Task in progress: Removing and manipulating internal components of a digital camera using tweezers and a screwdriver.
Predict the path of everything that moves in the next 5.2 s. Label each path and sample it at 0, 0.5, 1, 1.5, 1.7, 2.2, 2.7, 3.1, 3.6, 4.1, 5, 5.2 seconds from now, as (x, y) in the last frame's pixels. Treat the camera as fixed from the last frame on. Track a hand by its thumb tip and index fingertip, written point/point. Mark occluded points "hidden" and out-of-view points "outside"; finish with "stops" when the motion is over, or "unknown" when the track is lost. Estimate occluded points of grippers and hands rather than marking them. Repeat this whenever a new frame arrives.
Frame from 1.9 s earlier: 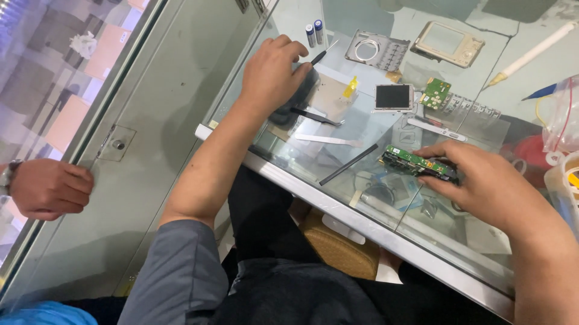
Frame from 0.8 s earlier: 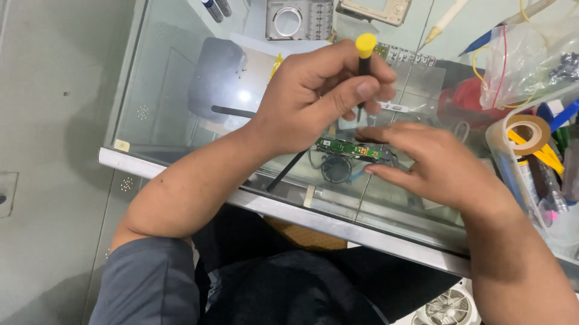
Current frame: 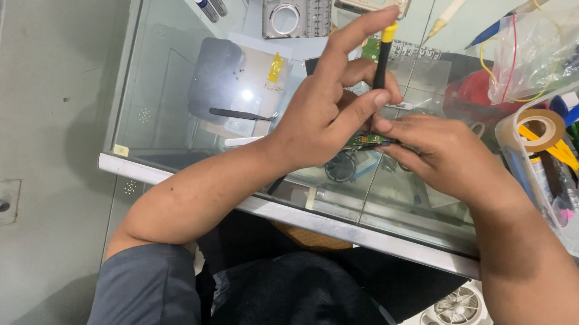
black screwdriver with yellow cap: (380, 76) (382, 91) (396, 119) hidden hidden hidden hidden hidden hidden (426, 142) (428, 155) (429, 159)
left hand: (386, 92)/(384, 15) (390, 107)/(390, 42) (398, 134)/(411, 94) (402, 137)/(434, 131) (383, 133)/(434, 145) (416, 140)/(431, 126) (386, 135)/(448, 134) (395, 134)/(447, 144) (387, 136)/(453, 136) (428, 135)/(452, 122) (403, 152)/(440, 154) (401, 151)/(435, 175)
right hand: (383, 152)/(373, 128) (381, 153)/(375, 138) (385, 151)/(379, 143) (385, 151)/(386, 144) (402, 150)/(389, 147) (387, 152)/(387, 160) (381, 150)/(377, 155) (389, 150)/(386, 146) (389, 152)/(383, 147) (389, 151)/(380, 147) (395, 150)/(386, 150) (406, 150)/(391, 162)

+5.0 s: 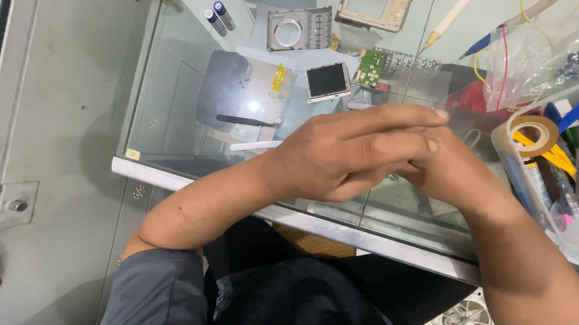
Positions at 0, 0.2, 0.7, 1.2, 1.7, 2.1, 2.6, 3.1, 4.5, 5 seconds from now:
black screwdriver with yellow cap: (420, 154) (420, 157) (409, 146) (398, 134) (386, 123) (385, 98) (378, 94) (383, 86) (370, 123) (364, 110)
left hand: (395, 151)/(429, 151) (394, 150)/(425, 171) (399, 151)/(426, 160) (410, 146)/(415, 134) (388, 131)/(407, 104) (397, 99)/(397, 64) (398, 92)/(395, 57) (395, 80)/(405, 38) (400, 144)/(390, 132) (415, 126)/(363, 113)
right hand: (394, 154)/(386, 154) (404, 154)/(389, 165) (401, 152)/(406, 167) (393, 155)/(385, 147) (376, 159)/(363, 139) (376, 159)/(364, 138) (375, 158)/(362, 138) (372, 157)/(364, 139) (373, 156)/(369, 143) (379, 160)/(389, 152)

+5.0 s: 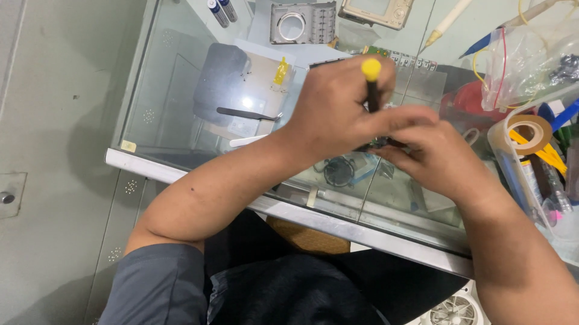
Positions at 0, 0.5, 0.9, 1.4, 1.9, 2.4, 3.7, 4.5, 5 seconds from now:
black screwdriver with yellow cap: (374, 101) (364, 160) (368, 162) (307, 78) (235, 66) (240, 70) (252, 41) (344, 75) (360, 97)
left hand: (425, 117)/(372, 105) (363, 130)/(379, 131) (371, 125)/(375, 131) (320, 83)/(338, 82) (238, 70)/(240, 72) (239, 74)/(238, 75) (253, 53)/(268, 48) (348, 62)/(346, 19) (364, 100)/(370, 62)
right hand: (380, 156)/(389, 148) (386, 148)/(385, 137) (383, 148)/(388, 145) (383, 158)/(374, 134) (386, 158)/(375, 137) (383, 155)/(372, 137) (381, 161)/(364, 130) (371, 162)/(364, 138) (377, 159)/(367, 143)

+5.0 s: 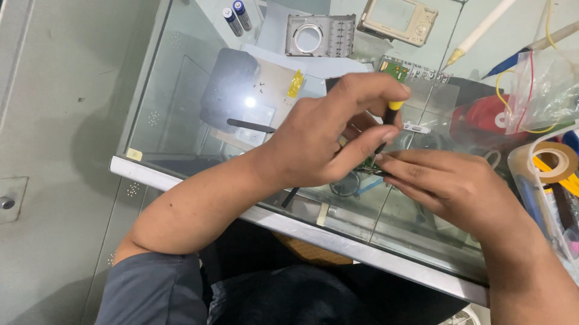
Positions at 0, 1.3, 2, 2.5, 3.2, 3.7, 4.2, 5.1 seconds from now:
black screwdriver with yellow cap: (386, 129) (388, 136) (421, 163) hidden hidden (429, 165) (434, 165) (432, 175)
left hand: (390, 131)/(400, 95) (392, 138)/(398, 103) (396, 164)/(428, 175) (442, 188)/(435, 172) (414, 170)/(432, 170) (395, 165)/(439, 177) (404, 169)/(437, 178) (408, 179)/(435, 182)
right hand: (393, 184)/(383, 168) (395, 181)/(382, 167) (400, 180)/(405, 176) (406, 182)/(397, 185) (397, 188)/(392, 180) (396, 183)/(397, 177) (395, 185)/(391, 176) (396, 187)/(390, 176)

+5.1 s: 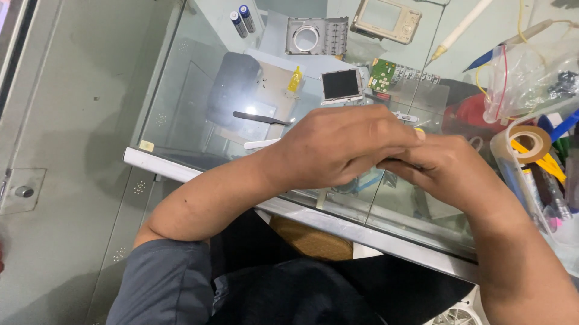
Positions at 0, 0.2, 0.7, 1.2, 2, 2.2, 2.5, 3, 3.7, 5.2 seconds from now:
black screwdriver with yellow cap: (412, 135) (382, 145) (387, 151) hidden hidden hidden (411, 138) (401, 139) (386, 140) (387, 131)
camera chassis with green circuit board: hidden (364, 148) (362, 157) (362, 154) (373, 161) (356, 154) (358, 154) (362, 155) (362, 159) (367, 156)
left hand: (393, 141)/(414, 139) (406, 157)/(408, 132) (403, 163)/(412, 136) (401, 160)/(422, 145) (395, 146)/(426, 145) (404, 155)/(406, 137) (404, 152)/(421, 140) (395, 143)/(415, 133) (397, 151)/(400, 132) (394, 140)/(393, 123)
right hand: (388, 167)/(383, 157) (385, 169)/(376, 161) (378, 176)/(374, 162) (385, 172)/(373, 159) stops

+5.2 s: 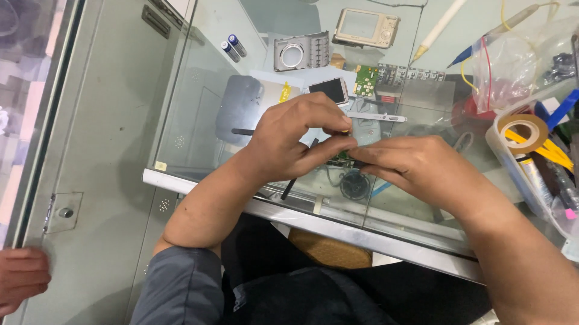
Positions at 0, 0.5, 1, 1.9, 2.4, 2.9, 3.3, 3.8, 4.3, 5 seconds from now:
black screwdriver with yellow cap: (342, 135) (348, 139) (346, 141) (305, 127) (335, 159) (340, 164) (309, 125) (211, 90) (238, 95) (231, 88)
camera chassis with green circuit board: (346, 160) (343, 159) (341, 158) (339, 162) (362, 156) (367, 158) (360, 156) (355, 161) (360, 160) (360, 162)
left hand: (354, 142)/(342, 127) (358, 152)/(359, 126) (347, 145)/(360, 137) (342, 125)/(308, 138) (339, 148)/(349, 139) (346, 137)/(344, 148) (322, 123)/(328, 126) (230, 93)/(232, 94) (240, 95)/(241, 100) (235, 92)/(238, 94)
right hand: (364, 174)/(351, 157) (368, 175)/(355, 160) (366, 173)/(352, 157) (363, 177)/(350, 157) (371, 170)/(365, 143) (369, 170)/(365, 147) (367, 173)/(359, 145) (372, 177)/(367, 152) (375, 172)/(374, 149) (382, 180)/(382, 165)

